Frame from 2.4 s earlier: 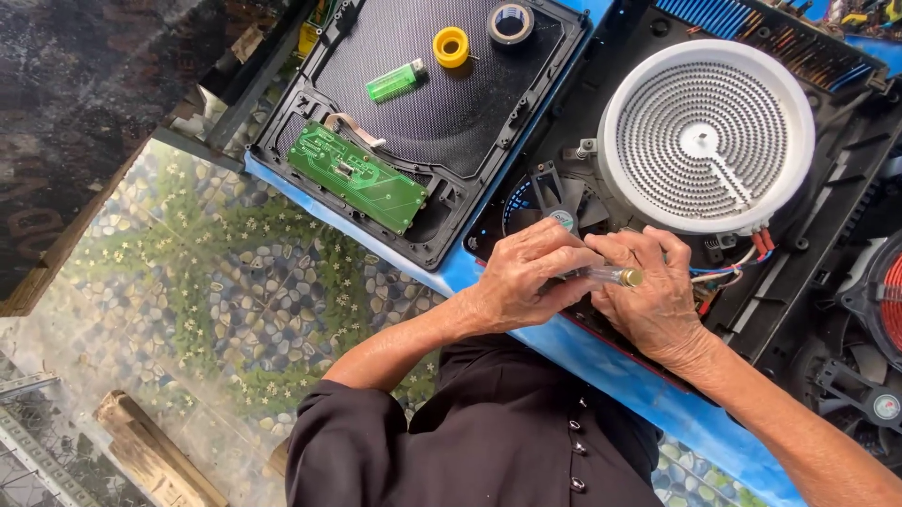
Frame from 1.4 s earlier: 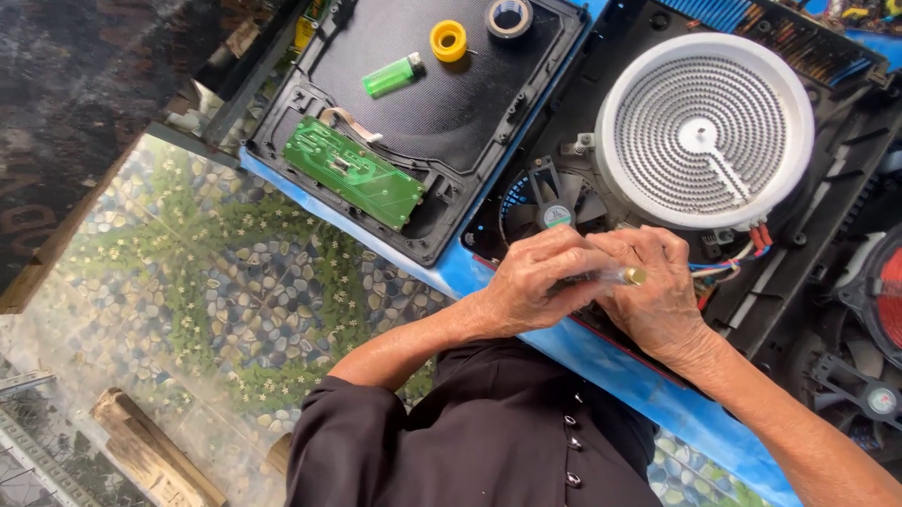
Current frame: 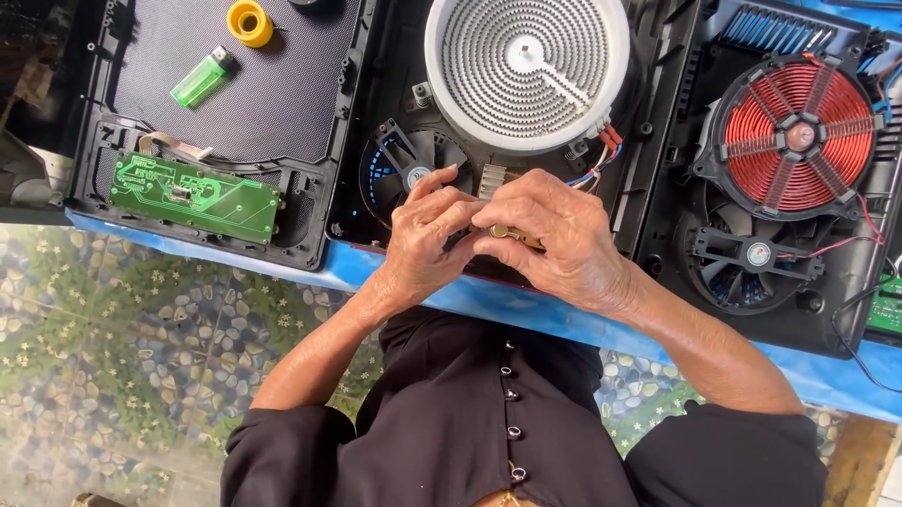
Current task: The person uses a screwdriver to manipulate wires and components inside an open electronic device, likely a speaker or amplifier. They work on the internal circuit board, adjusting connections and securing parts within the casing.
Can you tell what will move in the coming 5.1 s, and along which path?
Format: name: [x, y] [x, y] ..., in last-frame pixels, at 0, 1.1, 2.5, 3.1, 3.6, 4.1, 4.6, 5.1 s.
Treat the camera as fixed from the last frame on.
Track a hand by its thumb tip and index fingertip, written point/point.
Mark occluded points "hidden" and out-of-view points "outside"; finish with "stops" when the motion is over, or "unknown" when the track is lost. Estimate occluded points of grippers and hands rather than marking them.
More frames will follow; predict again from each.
clear-handled tester screwdriver with brass cap: [496, 231] [494, 220] [476, 219] [479, 218] [475, 223] [415, 216] [387, 210] [389, 212]
left hand: [499, 226]/[491, 211] [497, 224]/[487, 214] [482, 225]/[472, 217] [479, 223]/[472, 218] [486, 221]/[474, 217] [450, 212]/[422, 203] [423, 209]/[402, 206] [424, 208]/[400, 205]
right hand: [472, 236]/[473, 216] [469, 229]/[472, 207] [465, 222]/[453, 204] [463, 227]/[459, 205] [494, 217]/[493, 187] [476, 220]/[484, 220] [464, 215]/[483, 219] [468, 215]/[479, 218]

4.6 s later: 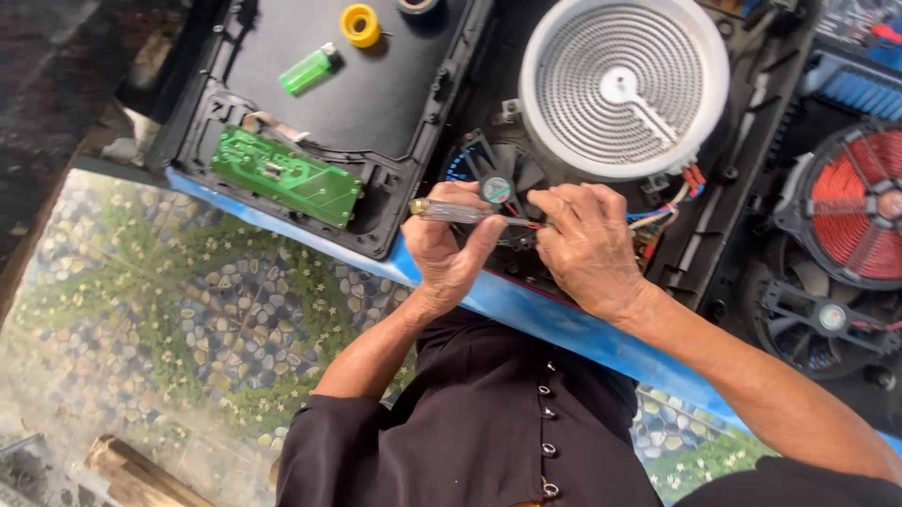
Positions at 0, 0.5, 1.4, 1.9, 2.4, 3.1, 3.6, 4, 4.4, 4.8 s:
clear-handled tester screwdriver with brass cap: [472, 214] [472, 217] [456, 219] [328, 214] [294, 221] [662, 270] [707, 297] [705, 296] [694, 298] [690, 299]
left hand: [507, 219]/[486, 213] [506, 218]/[484, 212] [477, 213]/[467, 216] [343, 212]/[331, 198] [307, 215]/[301, 203] [633, 249]/[648, 251] [671, 292]/[677, 285] [675, 298]/[664, 297] [657, 292]/[667, 290] [651, 293]/[665, 291]
right hand: [533, 230]/[551, 238] [538, 232]/[547, 236] [546, 248]/[557, 254] [406, 41]/[408, 39] [374, 46]/[380, 34] [648, 282]/[675, 243] [690, 304]/[708, 281] [683, 293]/[698, 284] [681, 295]/[694, 285] [677, 296]/[690, 287]

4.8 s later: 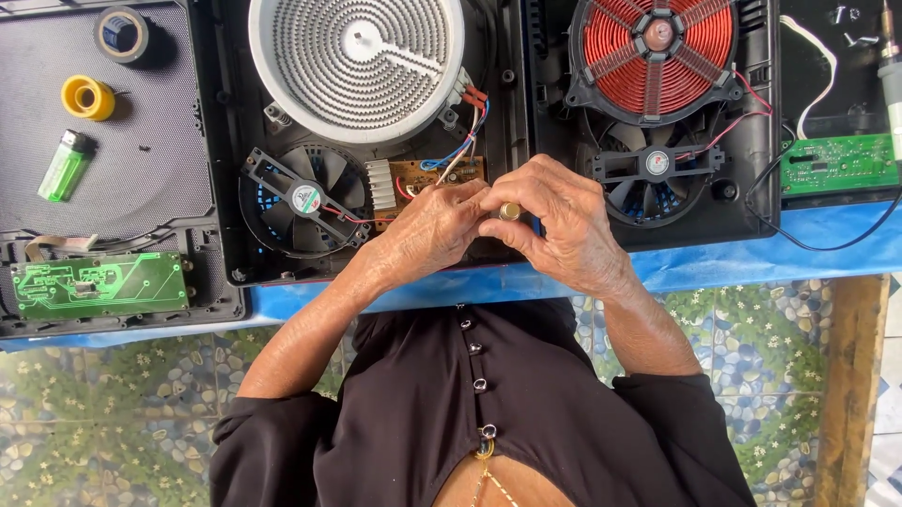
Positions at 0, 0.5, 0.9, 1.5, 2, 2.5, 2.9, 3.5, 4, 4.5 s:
left hand: [489, 217]/[499, 209] [485, 216]/[498, 214] [493, 214]/[478, 221] [503, 216]/[487, 211] [499, 210]/[485, 213] [508, 213]/[488, 220] [507, 214]/[501, 200] [503, 204]/[492, 205] [507, 204]/[481, 212] [498, 210]/[487, 206]
right hand: [475, 221]/[481, 207] [472, 218]/[483, 193] [472, 221]/[471, 201] [490, 205]/[486, 183] [485, 224]/[493, 206] [487, 236]/[490, 199] [494, 211]/[497, 191] [495, 202]/[485, 177] [481, 220]/[476, 186] [521, 186]/[515, 162]

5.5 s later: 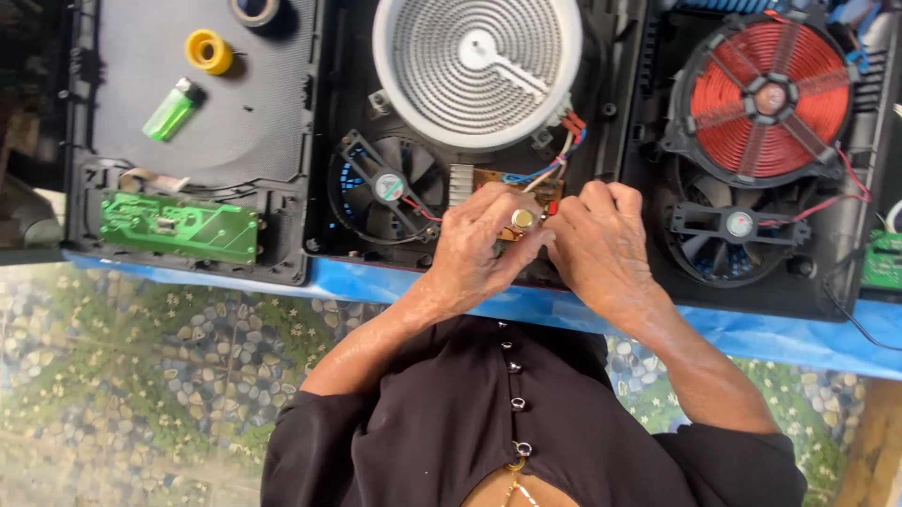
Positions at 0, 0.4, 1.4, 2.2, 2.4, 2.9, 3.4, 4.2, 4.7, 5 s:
clear-handled tester screwdriver with brass cap: [521, 220] [554, 227] [520, 231] [570, 284] [601, 261] [672, 208] [753, 215] [626, 203] [617, 199] [616, 195]
left hand: [545, 222]/[537, 221] [551, 239]/[555, 215] [537, 240]/[540, 225] [418, 151]/[419, 161] [259, 78]/[246, 85] [230, 93]/[232, 101] [214, 55]/[224, 48] [584, 184]/[594, 186] [591, 183]/[579, 188] [592, 181]/[580, 186]
right hand: [545, 237]/[563, 238] [583, 216]/[600, 218] [513, 260]/[490, 194] [601, 331]/[608, 316] unknown

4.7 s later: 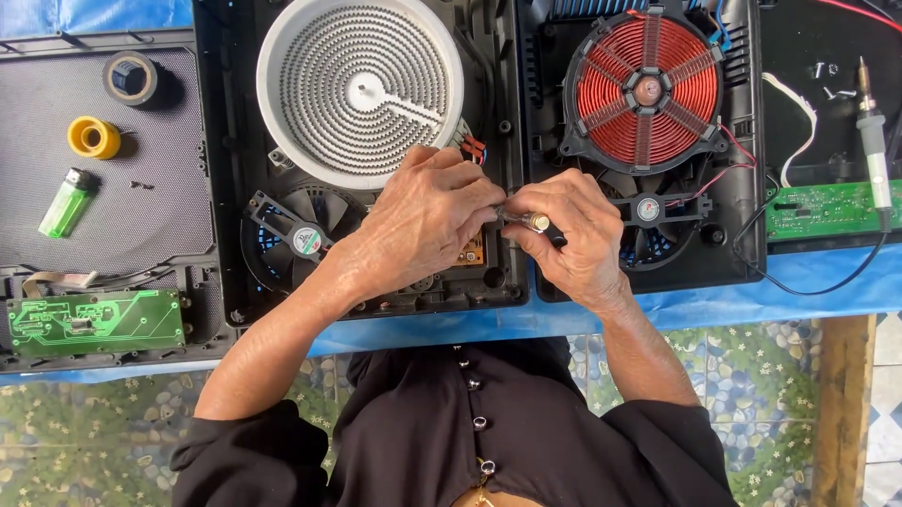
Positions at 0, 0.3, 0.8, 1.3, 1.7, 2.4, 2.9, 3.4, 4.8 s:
clear-handled tester screwdriver with brass cap: [519, 218] [517, 215] [499, 198] [505, 191] [501, 194] [507, 189] [506, 188] [497, 203] [501, 201]
left hand: [492, 208]/[484, 213] [493, 206]/[484, 211] [500, 214]/[502, 198] [512, 205]/[500, 200] [507, 211]/[496, 205] [500, 191]/[499, 187] [507, 204]/[509, 188] [501, 208]/[482, 204] [505, 216]/[491, 200]
right hand: [501, 224]/[509, 205] [501, 221]/[509, 202] [495, 199]/[499, 176] [489, 195]/[514, 175] [486, 195]/[499, 184] [478, 195]/[513, 178] [498, 189]/[505, 167] [484, 210]/[518, 177] [491, 202]/[502, 171]

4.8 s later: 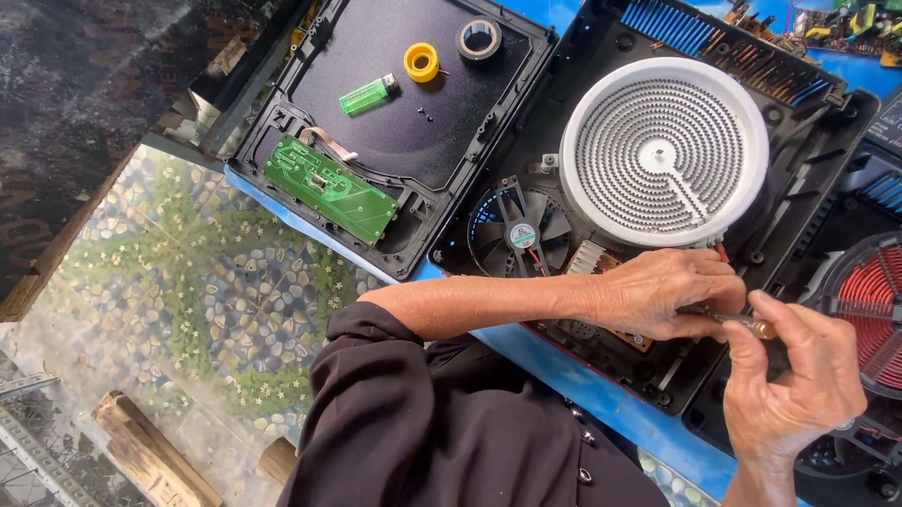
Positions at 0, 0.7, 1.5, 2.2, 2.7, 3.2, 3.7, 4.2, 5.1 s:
clear-handled tester screwdriver with brass cap: [736, 320] [742, 307] [802, 346] [830, 374] [813, 366] [868, 400] [840, 388] [830, 380] [849, 389]
left hand: [726, 333]/[721, 312] [717, 313]/[715, 304] [692, 298]/[695, 305] [686, 297]/[681, 304] [688, 292]/[679, 302] [518, 127]/[527, 142] [382, 115]/[386, 116] [373, 102]/[379, 109] [403, 94]/[409, 93]
right hand: [730, 315]/[760, 298] [749, 305]/[772, 280] [805, 346]/[831, 338] [838, 372]/[868, 373] [841, 373]/[870, 375] outside [901, 417]/outside [890, 407]/outside outside

